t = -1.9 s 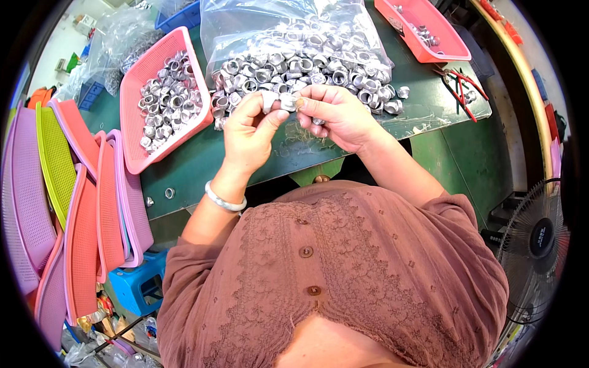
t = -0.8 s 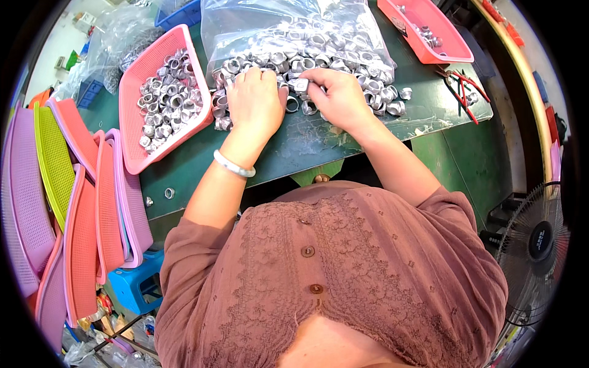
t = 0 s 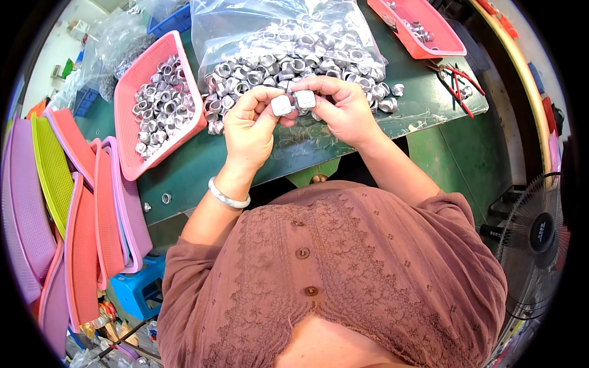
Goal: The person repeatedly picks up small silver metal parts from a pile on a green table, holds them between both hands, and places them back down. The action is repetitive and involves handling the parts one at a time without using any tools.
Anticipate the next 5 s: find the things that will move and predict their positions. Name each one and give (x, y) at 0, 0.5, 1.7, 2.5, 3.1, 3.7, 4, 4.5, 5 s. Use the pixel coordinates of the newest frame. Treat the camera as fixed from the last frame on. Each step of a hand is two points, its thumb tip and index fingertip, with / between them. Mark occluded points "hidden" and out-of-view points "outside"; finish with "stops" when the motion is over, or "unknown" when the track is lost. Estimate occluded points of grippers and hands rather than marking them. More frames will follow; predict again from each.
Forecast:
silver metal ring: (281, 106) (285, 128) (313, 114) (287, 131) (289, 126) (292, 124) (297, 119) (310, 105) (299, 120)
silver metal ring: hidden hidden hidden hidden (311, 109) (327, 101) (335, 92) (336, 96) (314, 120)
left hand: (279, 102)/(282, 91) (282, 111)/(293, 104) (304, 120)/(309, 118) (284, 130)/(287, 123) (284, 124)/(292, 114) (289, 122)/(297, 111) (294, 117)/(302, 106) (323, 115)/(319, 90) (312, 129)/(307, 105)
right hand: (306, 100)/(296, 91) (294, 119)/(283, 106) (312, 132)/(307, 82) (317, 121)/(324, 118) (320, 125)/(318, 116) (336, 102)/(325, 98) (345, 94)/(333, 93) (346, 97)/(330, 98) (323, 121)/(315, 133)

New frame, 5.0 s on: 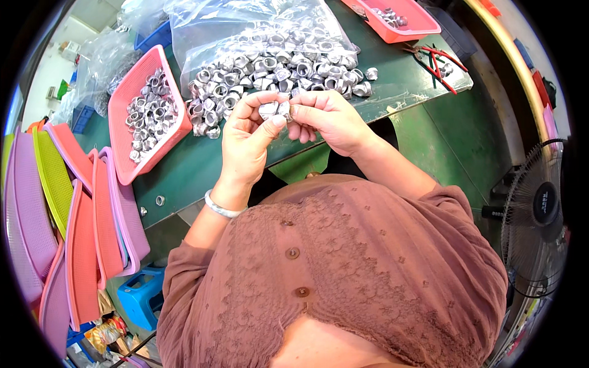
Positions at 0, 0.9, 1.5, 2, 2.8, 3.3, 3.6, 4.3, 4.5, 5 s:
silver metal ring: (269, 110) (260, 127) (263, 131) (268, 129) (267, 121) (265, 121) (266, 122) (270, 124) stops
silver metal ring: (284, 109) (278, 124) (279, 126) (285, 124) (285, 117) (283, 118) (284, 119) (288, 122) stops
left hand: (281, 117)/(275, 95) (274, 134)/(264, 110) (280, 139)/(266, 114) (285, 138)/(271, 111) (282, 129)/(272, 103) (281, 127)/(271, 104) (282, 129)/(271, 103) (288, 132)/(277, 107) (287, 133)/(274, 107) unknown
right hand: (293, 109)/(287, 122) (286, 135)/(279, 119) (288, 136)/(278, 119) (291, 136)/(279, 116) (293, 129)/(283, 116) (292, 130)/(282, 118) (299, 120)/(288, 114) (300, 122)/(290, 116) (297, 135)/(288, 116) (295, 134)/(289, 118)

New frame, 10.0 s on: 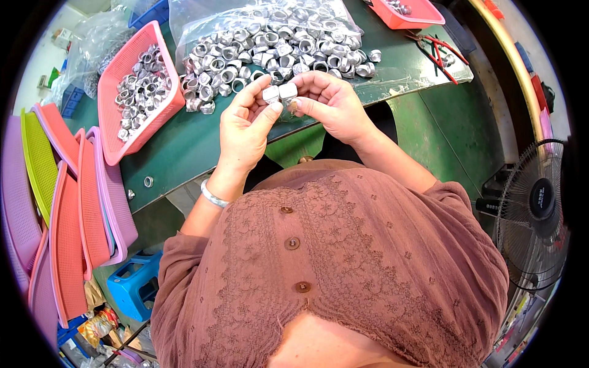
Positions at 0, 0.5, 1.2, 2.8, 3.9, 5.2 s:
silver metal ring: (271, 94) (262, 118) hidden hidden hidden hidden
silver metal ring: (288, 91) (278, 106) hidden hidden hidden hidden
silver metal ring: hidden hidden hidden (272, 97) (260, 109) hidden
silver metal ring: hidden hidden (332, 76) (289, 93) (271, 106) hidden
left hand: (279, 105)/(269, 79) (283, 112)/(280, 97) (246, 82)/(245, 70) (284, 108)/(280, 96) (270, 106)/(271, 104) (271, 92)/(269, 82)
right hand: (296, 101)/(289, 87) (289, 115)/(280, 105) (340, 72)/(332, 62) (301, 106)/(301, 67) (289, 115)/(279, 93) (298, 68)/(292, 52)

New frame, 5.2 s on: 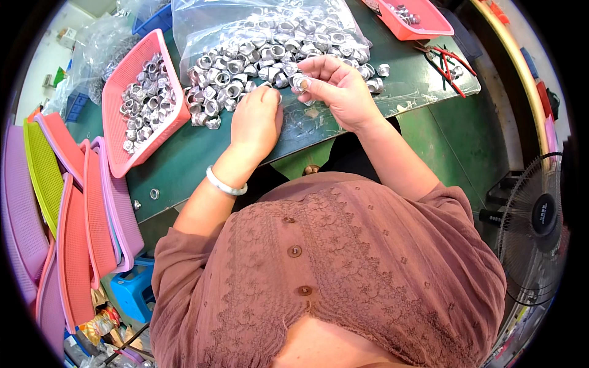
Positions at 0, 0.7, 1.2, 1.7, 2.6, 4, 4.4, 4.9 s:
silver metal ring: (268, 86) (274, 109) (272, 110) hidden hidden hidden hidden hidden
silver metal ring: (299, 83) (290, 99) (287, 101) hidden hidden hidden hidden hidden
silver metal ring: hidden hidden hidden (266, 91) (275, 100) (235, 115) hidden hidden
silver metal ring: hidden hidden hidden (308, 97) (304, 98) (244, 112) hidden hidden
left hand: (278, 107)/(275, 98) (289, 113)/(285, 93) (284, 112)/(281, 92) (145, 84)/(135, 71) (275, 111)/(269, 110) (234, 113)/(238, 99) (191, 97)/(188, 85) (254, 109)/(249, 110)
right hand: (304, 85)/(299, 67) (298, 107)/(296, 70) (301, 107)/(297, 71) (323, 97)/(314, 83) (313, 101)/(303, 100) (271, 113)/(263, 94) (261, 99)/(247, 80) (272, 101)/(267, 81)

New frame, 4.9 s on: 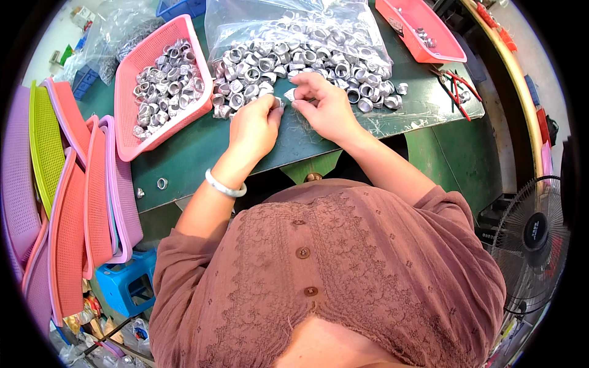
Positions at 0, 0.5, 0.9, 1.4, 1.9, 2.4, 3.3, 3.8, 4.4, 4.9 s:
silver metal ring: (277, 103) (273, 108) (268, 114) (266, 118) (237, 110) hidden hidden hidden hidden hidden
silver metal ring: (291, 95) (289, 108) (287, 111) (286, 109) (256, 107) hidden hidden hidden hidden hidden
silver metal ring: hidden hidden hidden hidden hidden hidden (253, 109) (255, 118) (251, 117) (237, 128)
silver metal ring: hidden hidden hidden hidden hidden hidden (276, 110) (269, 113) (269, 112) (244, 119)
left hand: (278, 109)/(273, 109) (281, 119)/(283, 109) (278, 122)/(279, 113) (278, 126)/(280, 114) (254, 118)/(247, 106) (233, 104)/(227, 96) (244, 108)/(252, 113) (249, 111)/(262, 109) (248, 116)/(265, 114) (235, 128)/(249, 106)
right hand: (298, 103)/(296, 83) (300, 121)/(302, 86) (298, 122)/(299, 89) (296, 120)/(296, 88) (297, 116)/(291, 95) (272, 108)/(260, 88) (286, 109)/(276, 88) (282, 111)/(270, 89) stops

